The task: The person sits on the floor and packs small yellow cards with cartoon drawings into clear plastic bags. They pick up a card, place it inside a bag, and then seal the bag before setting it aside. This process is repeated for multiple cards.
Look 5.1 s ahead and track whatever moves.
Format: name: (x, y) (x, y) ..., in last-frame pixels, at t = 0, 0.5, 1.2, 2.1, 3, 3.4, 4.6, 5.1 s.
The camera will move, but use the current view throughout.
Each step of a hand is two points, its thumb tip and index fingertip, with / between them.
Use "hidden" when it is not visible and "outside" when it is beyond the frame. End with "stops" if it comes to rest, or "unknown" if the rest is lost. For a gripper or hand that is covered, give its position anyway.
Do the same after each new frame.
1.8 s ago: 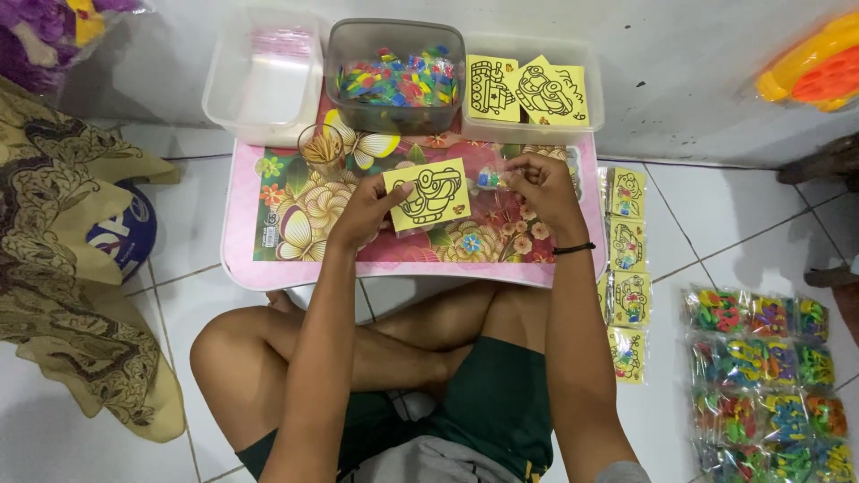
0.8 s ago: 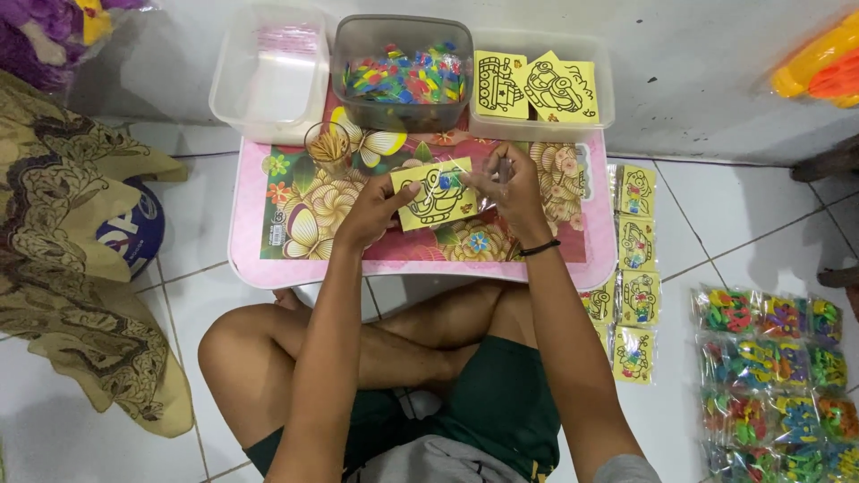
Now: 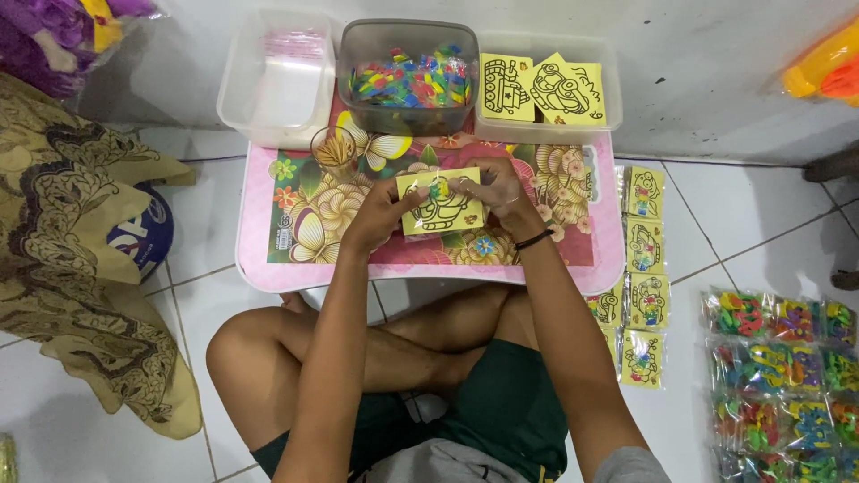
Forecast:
yellow card with car drawing: (440, 201) (441, 203) (443, 204) (443, 204) (445, 202) (444, 195) (438, 175) (436, 184)
clear plastic bag: (456, 200) (457, 203) (459, 202) (460, 203) (462, 200) (461, 192) (452, 170) (445, 176)
small multicolored packet: (438, 190) (438, 191) (429, 188) (439, 191) (438, 186) (437, 182) (423, 167) (418, 168)
left hand: (420, 194)/(426, 190) (421, 195)/(428, 194) (422, 190)/(430, 196) (421, 192)/(429, 198) (413, 185)/(428, 190) (420, 182)/(433, 181) (415, 171)/(422, 171) (413, 182)/(426, 169)
right hand: (443, 179)/(454, 181) (452, 196)/(455, 192) (456, 182)/(458, 187) (453, 185)/(458, 185) (459, 181)/(466, 187) (464, 178)/(475, 184) (468, 103)/(466, 98) (348, 152)/(347, 148)

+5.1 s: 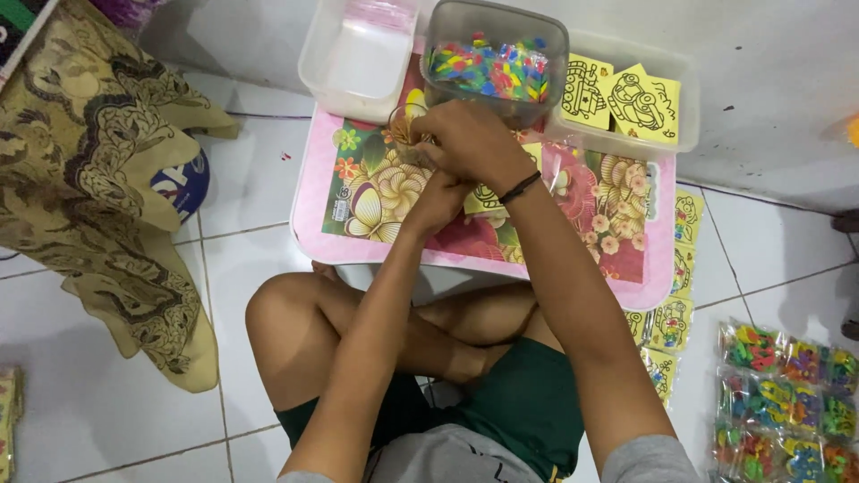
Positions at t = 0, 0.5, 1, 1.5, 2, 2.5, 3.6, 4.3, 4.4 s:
yellow card with car drawing: (494, 192) (492, 188) (492, 187) (495, 188) (495, 187) (503, 190) (496, 179) (523, 182) (524, 193)
clear plastic bag: (508, 186) (500, 191) (511, 185) (512, 186) (513, 184) (522, 187) (515, 176) (530, 171) (528, 181)
small multicolored packet: (481, 173) (477, 174) (480, 175) (481, 175) (480, 177) (481, 178) (478, 171) (510, 195) (513, 210)
wooden toothpick: hidden (447, 113) (587, 179) (545, 182) hidden hidden hidden hidden hidden
left hand: (471, 186)/(485, 175) (481, 175)/(484, 173) (475, 174)/(475, 177) (474, 176)/(480, 173) (488, 194)/(482, 180) (489, 197)/(483, 178) (487, 186)/(480, 171) (492, 183)/(498, 184) (485, 179)/(491, 178)
right hand: (421, 147)/(421, 143) (461, 108)/(459, 109) (607, 176)/(608, 182) (529, 187)/(534, 180) (565, 186)/(557, 188) (597, 165)/(550, 164) (614, 170)/(591, 170) (554, 178)/(561, 191) (556, 176)/(560, 192)

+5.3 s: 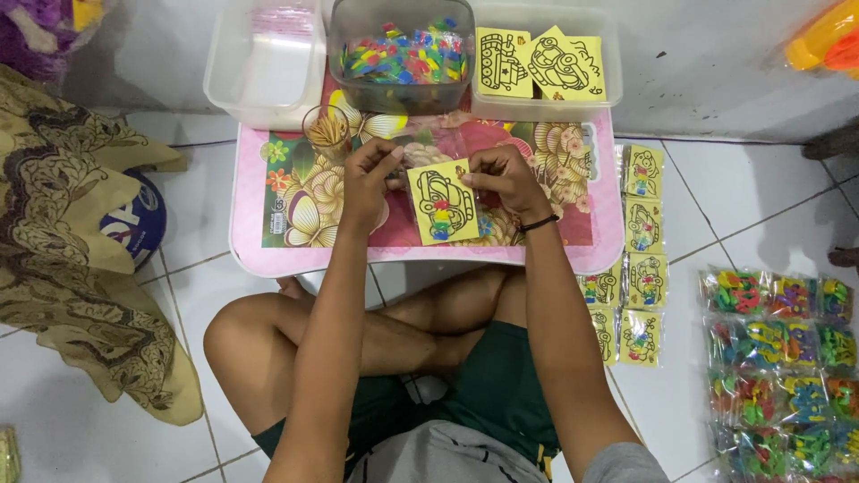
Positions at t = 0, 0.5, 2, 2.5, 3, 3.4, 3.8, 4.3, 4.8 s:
yellow card with car drawing: (444, 201) (438, 187) (435, 184) (438, 188) (441, 179) (446, 178) (438, 165) (439, 153) (462, 142)
clear plastic bag: (440, 185) (437, 172) (435, 168) (438, 185) (441, 178) (446, 178) (438, 165) (439, 153) (464, 142)
small multicolored packet: (440, 221) (431, 210) (428, 206) (432, 208) (434, 201) (436, 198) (432, 188) (433, 175) (451, 161)
left hand: (398, 150)/(399, 157) (389, 141)/(383, 119) (409, 158)/(405, 138) (407, 153)/(411, 149) (421, 165)/(416, 159) (422, 163)/(418, 168) (414, 151)/(415, 159) (415, 153)/(418, 162) (415, 157)/(421, 165)
right hand: (462, 179)/(474, 184) (460, 168)/(472, 177) (460, 156)/(462, 120) (459, 151)/(461, 146) (467, 142)/(470, 147) (479, 133)/(481, 145) (461, 153)/(473, 111) (458, 151)/(490, 95) (481, 134)/(514, 97)

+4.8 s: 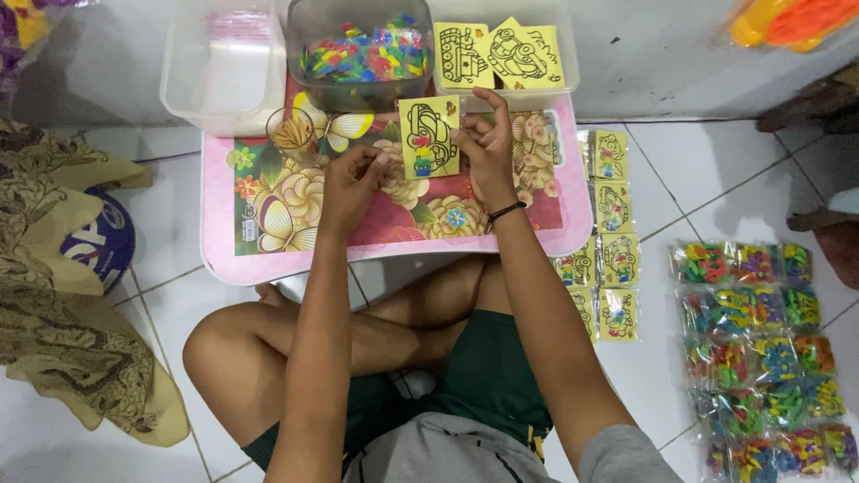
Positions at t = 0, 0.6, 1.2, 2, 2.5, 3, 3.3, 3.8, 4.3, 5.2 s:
yellow card with car drawing: (429, 137) (680, 199) (584, 301) (582, 291) (591, 314) stops
clear plastic bag: (431, 137) (680, 199) (584, 301) (582, 291) (591, 314) stops
small multicolored packet: (421, 157) (653, 214) (580, 318) hidden hidden hidden hidden hidden hidden hidden
clear plastic bag: hidden hidden hidden hidden hidden hidden hidden hidden (232, 50) (381, 130)
left hand: (384, 156)/(391, 163) (395, 161)/(396, 162) (401, 164)/(398, 164) (403, 160)/(400, 164) (402, 158)/(403, 163) (387, 163)/(389, 167) (382, 160)/(385, 163) (368, 150)/(376, 148) (375, 167)/(377, 139) (333, 137)/(370, 130)
right hand: (448, 128)/(478, 89) (697, 205)/(729, 174) (599, 301)/(604, 295) (583, 292)/(586, 287) (621, 257)/(622, 241) (511, 149)/(505, 137) (387, 107)/(371, 88) (238, 87)/(237, 83) (253, 100)/(248, 96) (405, 140)/(419, 142)

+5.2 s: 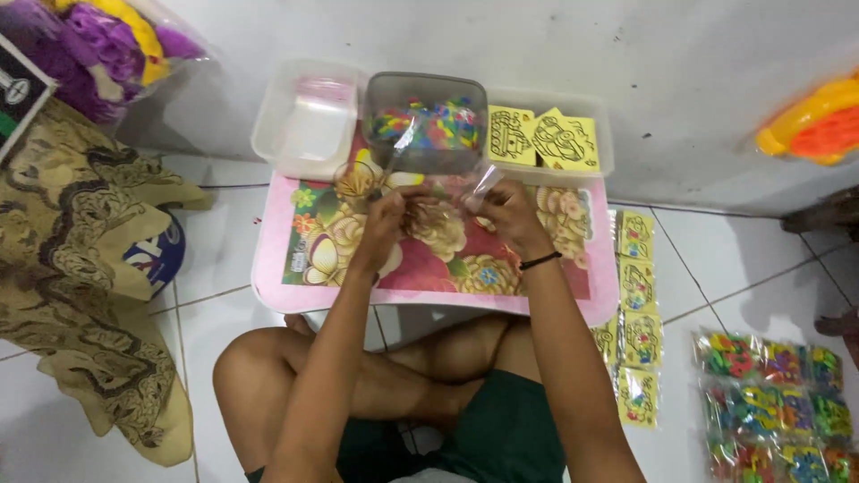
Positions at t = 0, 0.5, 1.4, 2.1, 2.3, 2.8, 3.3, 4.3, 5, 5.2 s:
clear plastic bag: (440, 192) (464, 220) (470, 221) (484, 235) (492, 212) (492, 212) (478, 215) (481, 225) stops
yellow card with car drawing: (557, 138) (557, 138) (557, 138) (557, 138) (557, 138) (557, 138) (557, 138) (557, 138) (579, 131) (627, 124)
left hand: (398, 192)/(428, 190) (448, 211)/(443, 219) (450, 221)/(447, 222) (488, 221)/(484, 214) (507, 224)/(509, 213) (489, 236)/(471, 191) (467, 214)/(464, 219) (470, 220)/(462, 223) stops
right hand: (460, 204)/(472, 207) (508, 202)/(480, 204) (496, 205)/(497, 204) (507, 215)/(483, 200) (505, 211)/(502, 190) (523, 193)/(528, 192) (500, 205)/(496, 203) (584, 178)/(583, 178) (599, 136)/(603, 126) (633, 150)/(648, 147)

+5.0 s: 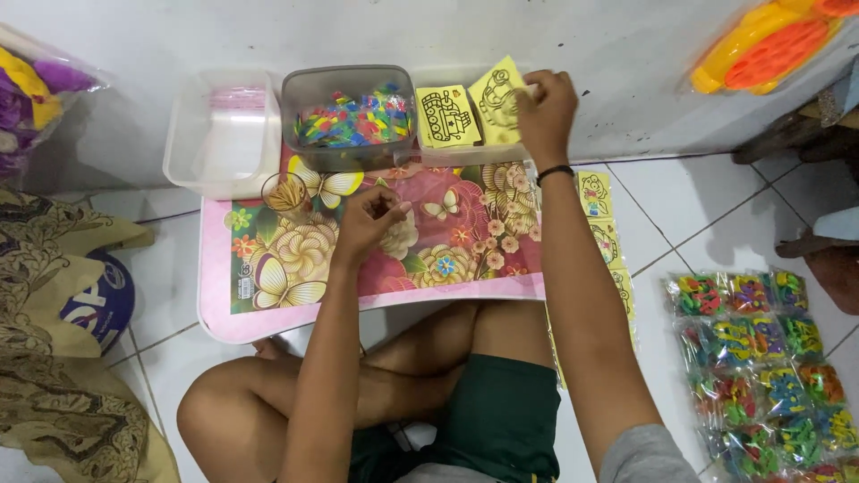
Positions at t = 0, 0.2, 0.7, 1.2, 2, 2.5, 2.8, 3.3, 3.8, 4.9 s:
clear plastic bag: (423, 204) (420, 205) (414, 204) (415, 210) (416, 212) (413, 215) (414, 208) (416, 219) (418, 225) (393, 215)
yellow card with car drawing: (502, 95) (542, 80) (480, 173) (488, 152) (492, 154) (489, 160) (467, 173) (457, 182) (449, 194) (484, 187)
left hand: (407, 210)/(400, 207) (403, 208)/(397, 206) (401, 203)/(393, 206) (402, 205)/(395, 207) (406, 214)/(400, 215) (408, 218)/(402, 219) (408, 216)/(405, 222) (403, 211)/(407, 226) (406, 210)/(412, 222) (355, 177)/(398, 199)
right hand: (522, 97)/(523, 85) (553, 105)/(566, 99) (485, 186)/(512, 144) (491, 182)/(504, 148) (508, 169)/(515, 163) (512, 164)/(506, 156) (488, 172)/(489, 167) (476, 169)/(486, 144) (467, 175)/(463, 167) (488, 186)/(487, 182)

